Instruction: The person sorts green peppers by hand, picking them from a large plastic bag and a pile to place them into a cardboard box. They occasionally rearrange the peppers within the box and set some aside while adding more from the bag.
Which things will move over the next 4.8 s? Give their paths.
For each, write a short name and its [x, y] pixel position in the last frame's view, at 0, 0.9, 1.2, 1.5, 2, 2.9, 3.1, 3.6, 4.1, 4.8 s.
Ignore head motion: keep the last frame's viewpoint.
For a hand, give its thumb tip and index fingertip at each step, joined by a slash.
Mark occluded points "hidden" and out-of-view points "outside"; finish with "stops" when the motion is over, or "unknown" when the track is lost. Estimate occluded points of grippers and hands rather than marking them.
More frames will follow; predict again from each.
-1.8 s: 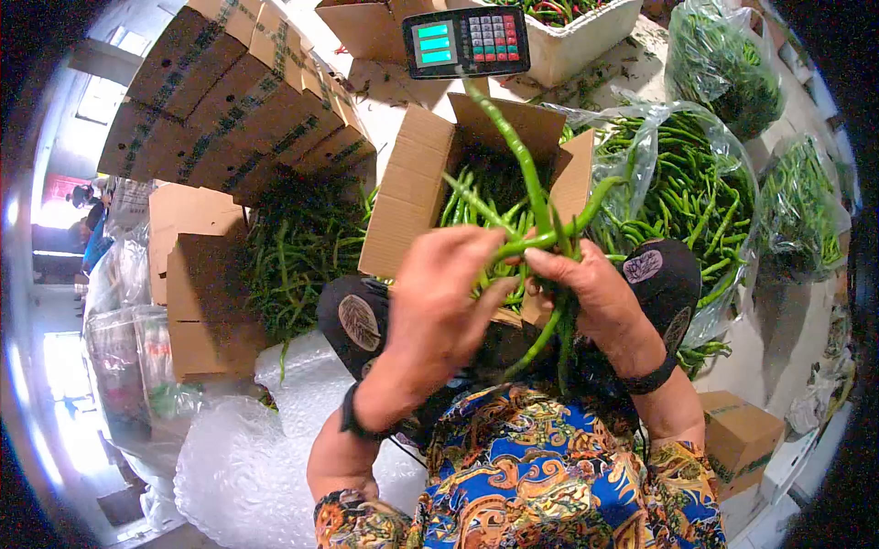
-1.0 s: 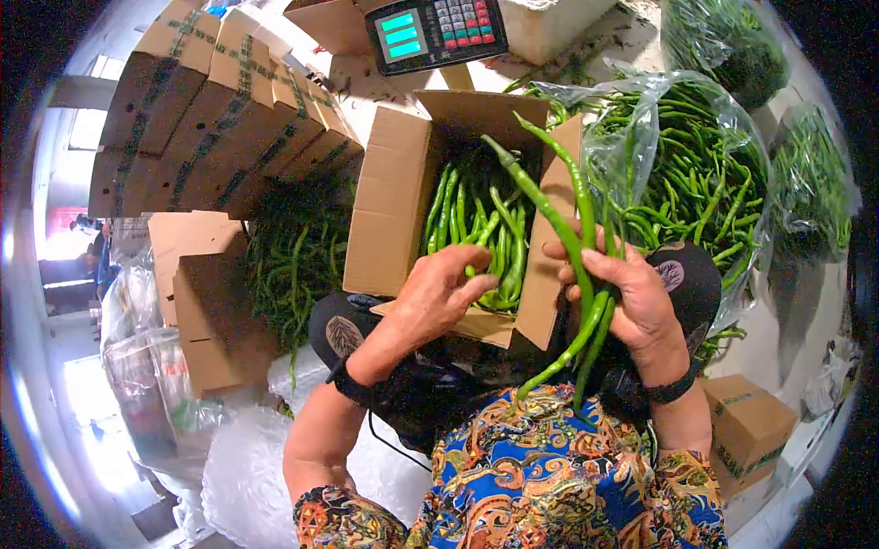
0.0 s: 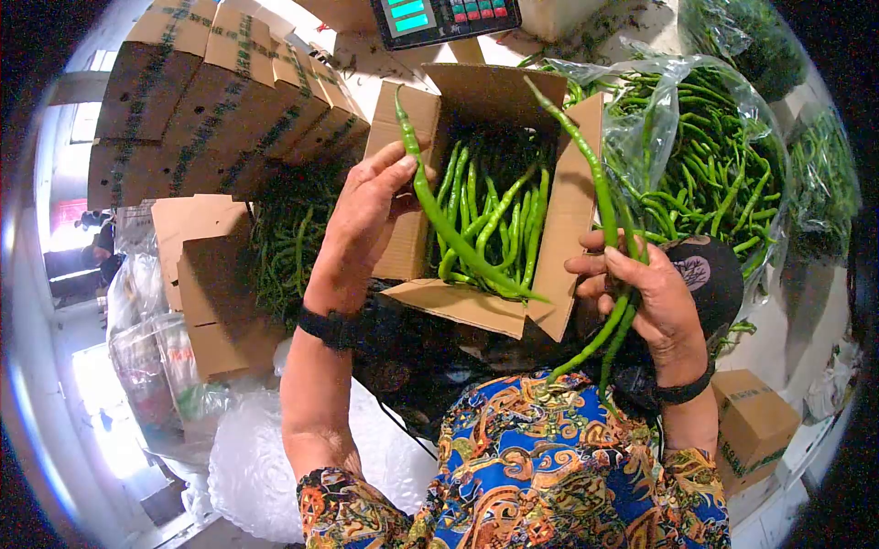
long thick green pepper: [448, 232] [467, 207] [503, 139] [473, 134] [471, 183] hidden hidden hidden hidden hidden
long slender green pepper: [602, 185] [591, 164] [578, 162] [576, 159] [564, 160] [500, 195] [454, 217] [459, 233] [484, 223] [484, 223]
bent light green pepper: [617, 313] [609, 295] [600, 295] [598, 294] [599, 299] [601, 301] [629, 300] [616, 284] [613, 247] [494, 173]
dark green pepper: [622, 327] [615, 314] [607, 316] [607, 314] [607, 316] [608, 318] [630, 321] [617, 305] [606, 290] [607, 289]
left hand: [412, 158]/[426, 148] [481, 165]/[489, 154] [504, 139]/[511, 124] [478, 129]/[482, 114] [470, 175]/[479, 161] [498, 168]/[502, 166] [461, 199]/[456, 196] [496, 195]/[481, 180] [575, 303]/[561, 281] [500, 190]/[497, 201]
right hand: [612, 247]/[589, 239] [603, 246]/[578, 234] [593, 248]/[571, 236] [591, 249]/[570, 236] [586, 252]/[561, 237] [581, 261]/[557, 234] [623, 235]/[594, 220] [604, 231]/[580, 218] [626, 196]/[602, 184] [651, 187]/[616, 174]

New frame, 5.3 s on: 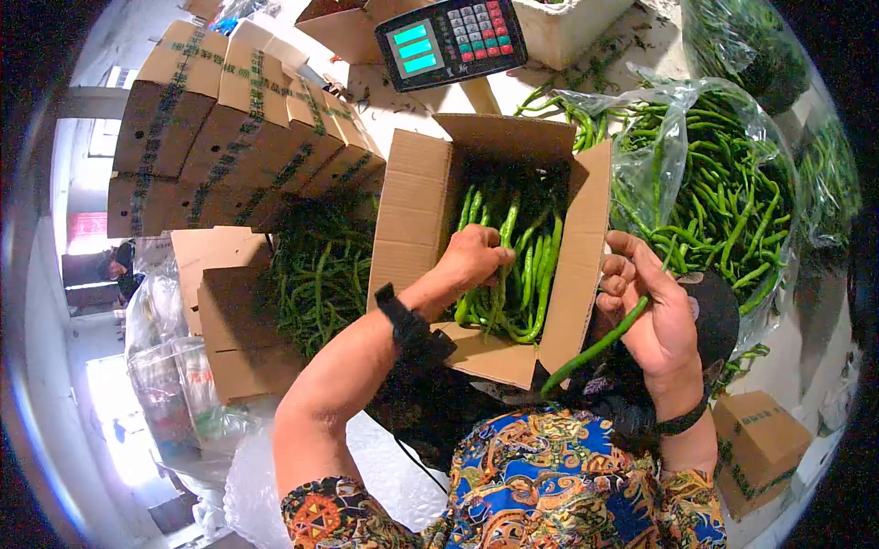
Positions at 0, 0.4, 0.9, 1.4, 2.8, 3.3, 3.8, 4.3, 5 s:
bent light green pepper: [505, 236] [504, 262] hidden hidden hidden [502, 256] [492, 245] [491, 235] [500, 239]
dark green pepper: [611, 338] [613, 317] [488, 269] [484, 251] [512, 232] hidden hidden hidden hidden
left hand: [511, 253]/[497, 261] [600, 358]/[591, 340] [501, 277]/[488, 286] [494, 266]/[494, 264] [526, 239]/[507, 239] [508, 265]/[493, 248] [501, 266]/[501, 275] [509, 290]/[520, 282] [498, 261]/[482, 270]
right hand: [648, 244]/[613, 235] [651, 222]/[621, 216] [627, 264]/[602, 256] [614, 279]/[597, 266] [591, 265]/[577, 266] [582, 275]/[568, 275] [562, 294]/[548, 290] [535, 331]/[527, 343] [659, 398]/[636, 376]

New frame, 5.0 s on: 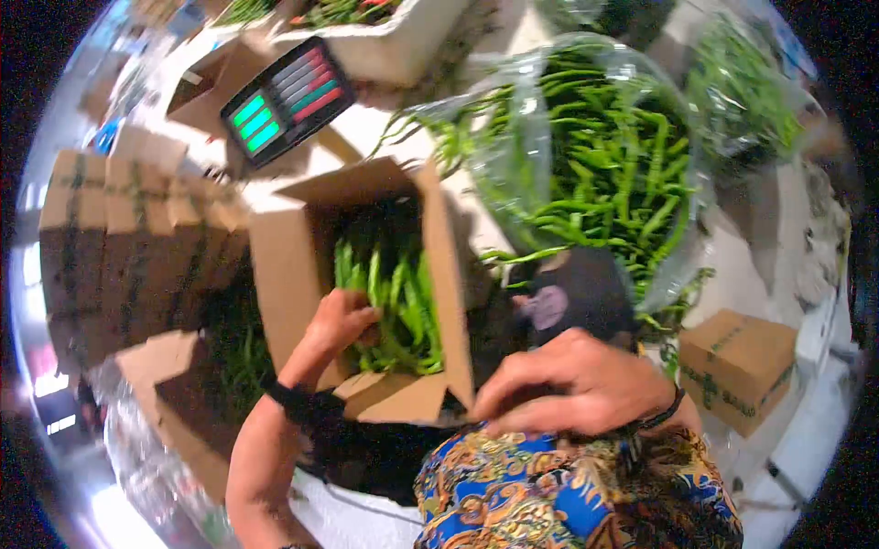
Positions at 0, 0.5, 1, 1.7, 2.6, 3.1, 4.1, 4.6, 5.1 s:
J-shaped green pepper: hidden [663, 218] [674, 233] [679, 210] [681, 219] [657, 265] [353, 298] [379, 288] hidden
left hand: [376, 310]/[366, 323] [388, 359]/[384, 356] [443, 401]/[443, 395] [456, 399]/[454, 389] [662, 331]/[658, 299] [622, 345]/[622, 315] [356, 305]/[359, 311] [388, 273]/[378, 286] [412, 356]/[405, 345]
right hand: [510, 430]/[483, 410] [654, 251]/[652, 249] [653, 269]/[654, 265] [673, 221]/[675, 215] [698, 208]/[667, 197] [666, 247]/[637, 242] [653, 206]/[650, 185] [671, 212]/[674, 174] [666, 211]/[657, 177]

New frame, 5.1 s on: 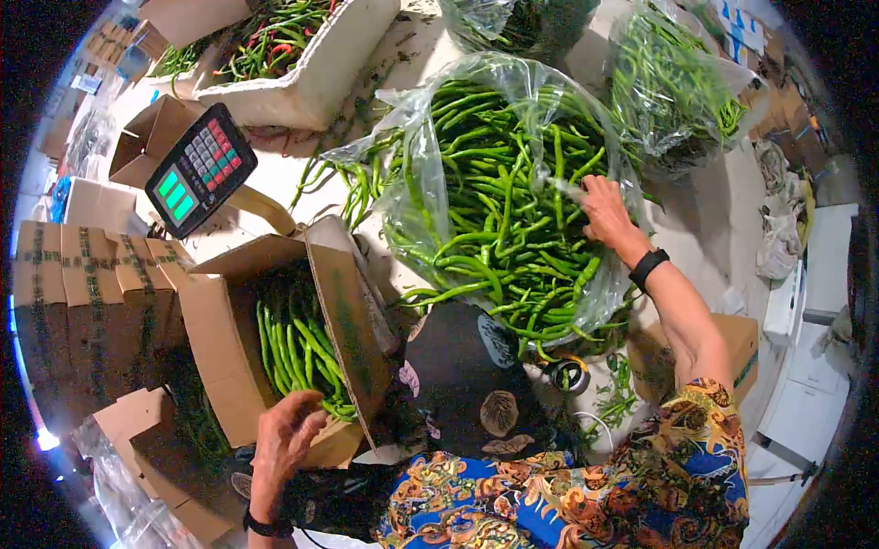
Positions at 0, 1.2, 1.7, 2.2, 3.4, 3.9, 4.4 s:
bunch of green peppers: [570, 233] [592, 238] [552, 224] [571, 187] [535, 280] [477, 284] [508, 203]
left hand: [320, 416]/[316, 403] [339, 456]/[335, 440] [385, 465]/[381, 445] [404, 476]/[402, 454] [487, 503]/[488, 480] [489, 505]/[493, 484] [487, 511]/[490, 490]
right hand: [588, 226]/[574, 193] [626, 245]/[612, 229] [586, 238]/[568, 206] [596, 216]/[585, 181] [570, 297]/[553, 263] [516, 299]/[502, 269] [525, 231]/[526, 196]

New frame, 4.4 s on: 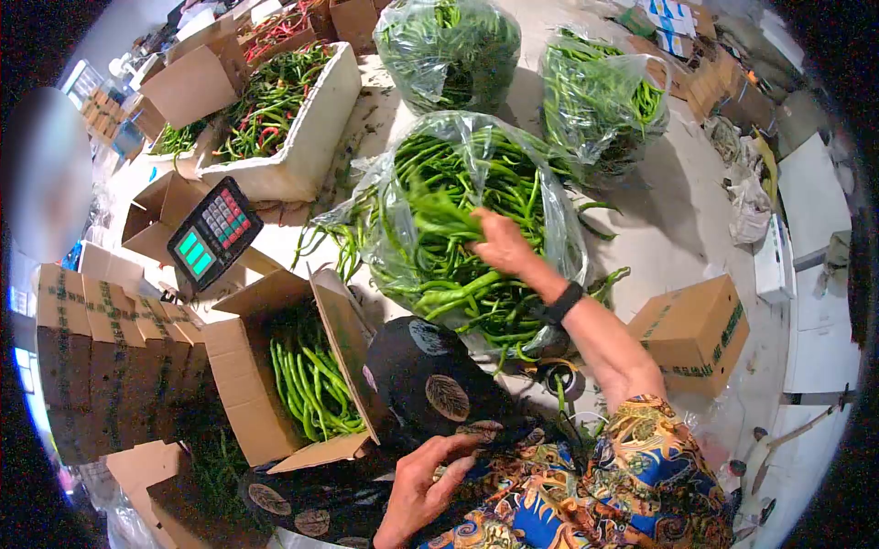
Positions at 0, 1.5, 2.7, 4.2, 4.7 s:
bunch of green peppers: [456, 224] [611, 206] [625, 315] [361, 430] [385, 396]
hook-shaped green pepper: hidden [631, 159] [627, 184] [312, 430] [322, 428]
left hand: [472, 460]/[472, 442] [566, 293]/[559, 272] [490, 395]/[500, 381] [331, 446]/[329, 419] [307, 429]/[316, 399]
right hand: [475, 243]/[470, 216] [627, 175]/[626, 169] [656, 291]/[613, 235] [365, 459]/[353, 416] [387, 419]/[378, 392]

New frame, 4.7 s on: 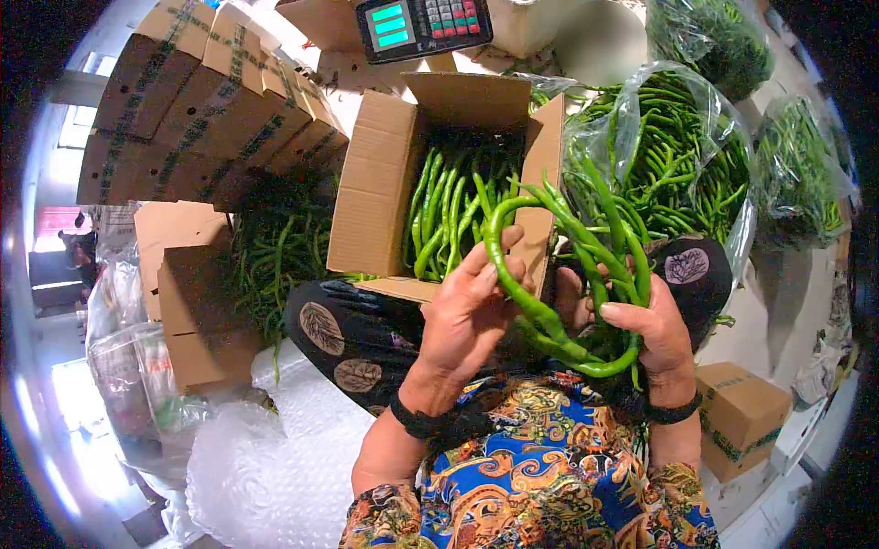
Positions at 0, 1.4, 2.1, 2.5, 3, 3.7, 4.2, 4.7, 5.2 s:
bunch of green peppers: [611, 281] [669, 258] [650, 246] [651, 235] [656, 229] [645, 228] [648, 228] [645, 228] [640, 226]
hook-shaped green pepper: [505, 274] [337, 128] [420, 225] [399, 215] [411, 216] [422, 236] [420, 233] [402, 233] [414, 230]
left hand: [496, 265]/[516, 235] [318, 129]/[336, 113] [405, 283]/[429, 279] [388, 274]/[394, 272] [406, 257]/[400, 256] [417, 290]/[400, 263] [426, 282]/[402, 259] [393, 264]/[383, 257] [399, 269]/[393, 264]
right hand: [608, 308]/[592, 272] [701, 292]/[648, 237] [673, 263]/[630, 227] [679, 250]/[637, 217] [685, 250]/[642, 219] [659, 235]/[629, 215] [658, 235]/[634, 215] [653, 236]/[633, 214] [651, 238]/[630, 218]

